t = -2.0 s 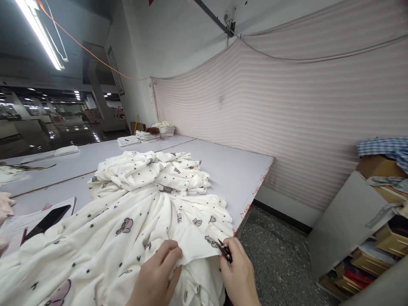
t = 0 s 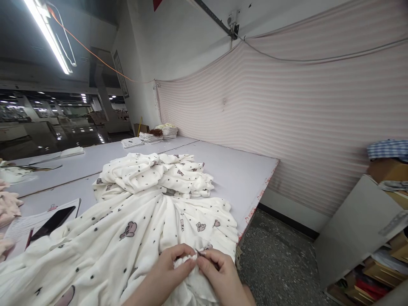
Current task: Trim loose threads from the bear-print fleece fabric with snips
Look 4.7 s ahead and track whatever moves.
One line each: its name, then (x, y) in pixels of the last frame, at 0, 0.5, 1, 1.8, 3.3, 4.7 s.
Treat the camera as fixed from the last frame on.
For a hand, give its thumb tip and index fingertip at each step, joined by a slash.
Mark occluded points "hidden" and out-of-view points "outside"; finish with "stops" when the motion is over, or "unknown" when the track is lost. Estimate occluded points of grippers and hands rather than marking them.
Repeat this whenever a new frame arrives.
black thread snips: (208, 258) (241, 249) (239, 242) (230, 263) (216, 261) (225, 234)
white bear-print fleece fabric: (147, 234) (147, 239) (151, 237) (154, 230) (151, 228) (157, 215)
right hand: (199, 255)/(197, 264) (235, 247)/(237, 242) (229, 240)/(226, 239) (219, 260)/(217, 261) (208, 259)/(203, 259) (222, 233)/(217, 231)

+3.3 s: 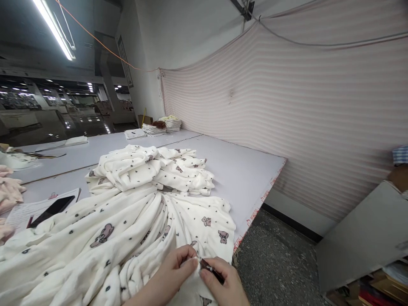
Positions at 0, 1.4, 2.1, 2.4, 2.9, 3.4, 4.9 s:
black thread snips: (213, 271) (225, 239) (227, 247) (218, 254) (216, 254) (219, 243) (230, 232)
white bear-print fleece fabric: (143, 229) (151, 214) (147, 215) (146, 216) (145, 216) (146, 217) (152, 216)
left hand: (198, 257)/(195, 265) (190, 250)/(192, 251) (189, 246)/(198, 243) (185, 249)/(200, 245) (188, 249)/(199, 245) (196, 238)/(196, 238) (155, 199)/(155, 198)
right hand: (204, 268)/(199, 267) (222, 237)/(216, 234) (219, 242)/(216, 236) (209, 254)/(206, 254) (208, 254)/(205, 255) (209, 235)/(207, 233) (228, 229)/(230, 224)

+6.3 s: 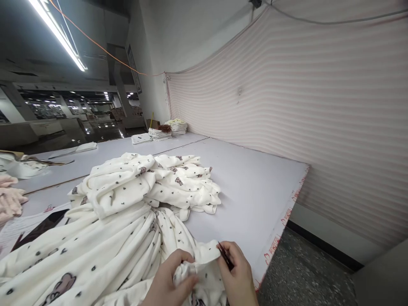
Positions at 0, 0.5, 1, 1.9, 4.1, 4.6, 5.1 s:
black thread snips: (226, 257) (217, 282) (215, 260) (212, 272) (234, 196) (229, 202) (222, 228)
white bear-print fleece fabric: (129, 238) (128, 243) (127, 242) (126, 241) (121, 249) (119, 264) (114, 258)
left hand: (191, 269)/(193, 265) (187, 276)/(196, 275) (192, 254)/(192, 258) (200, 260)/(198, 262) unknown
right hand: (219, 253)/(216, 250) (207, 280)/(200, 272) (208, 259)/(205, 261) (203, 271)/(198, 266) (230, 197)/(232, 196) (228, 204)/(226, 201) (212, 227)/(212, 236)

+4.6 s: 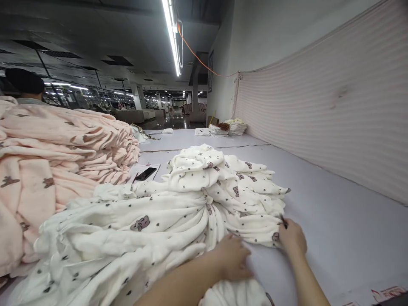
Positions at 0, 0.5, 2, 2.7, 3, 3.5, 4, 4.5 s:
black thread snips: (284, 222) (271, 241) outside outside outside outside outside outside
white bear-print fleece fabric: (182, 217) (181, 211) (187, 222) (189, 221) (189, 221) (188, 220) (187, 219) (185, 219)
right hand: (282, 223)/(280, 219) (260, 234)/(257, 242) (279, 301)/(274, 305) outside/(261, 300) outside outside/(265, 299) (257, 304)/outside outside/(241, 301)

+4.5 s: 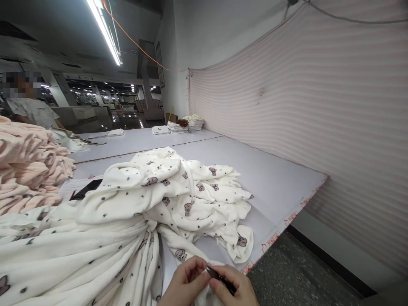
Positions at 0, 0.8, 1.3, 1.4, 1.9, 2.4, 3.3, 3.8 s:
black thread snips: (220, 279) (240, 233) (242, 235) (243, 240) (245, 250) (240, 263) (233, 260) (231, 260)
white bear-print fleece fabric: (142, 223) (149, 215) (156, 210) (156, 210) (155, 214) stops
left hand: (211, 272)/(208, 273) (211, 231)/(213, 236) (212, 221)/(210, 225) (214, 235)/(213, 232) (216, 251)/(216, 256) (213, 253)/(217, 256) (222, 250)/(222, 259) (224, 258)/(222, 259)
right hand: (210, 276)/(205, 271) (232, 228)/(232, 240) (235, 228)/(231, 235) (237, 231)/(232, 240) (238, 249)/(240, 241) (233, 261)/(227, 253) (221, 255)/(221, 250) (224, 255)/(221, 260)

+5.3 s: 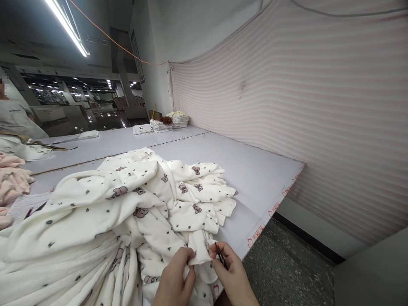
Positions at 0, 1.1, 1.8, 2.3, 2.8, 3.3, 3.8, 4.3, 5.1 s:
black thread snips: (221, 258) (202, 259) (204, 261) (208, 258) (209, 259) (207, 252) (200, 264) (205, 261) (207, 246)
left hand: (192, 264)/(197, 260) (182, 261)/(183, 268) (182, 267)/(182, 274) (182, 265)/(184, 266) (182, 257)/(184, 265) (187, 265)/(191, 265) (187, 259)/(189, 265) (188, 264)/(186, 270) (183, 250)/(180, 255)
right hand: (209, 257)/(209, 252) (198, 259)/(193, 260) (198, 264)/(192, 259) (198, 267)/(195, 254) (197, 253)/(195, 249) (194, 250)/(196, 253) (193, 265)/(191, 256) (197, 257)/(194, 251) (202, 246)/(202, 238)

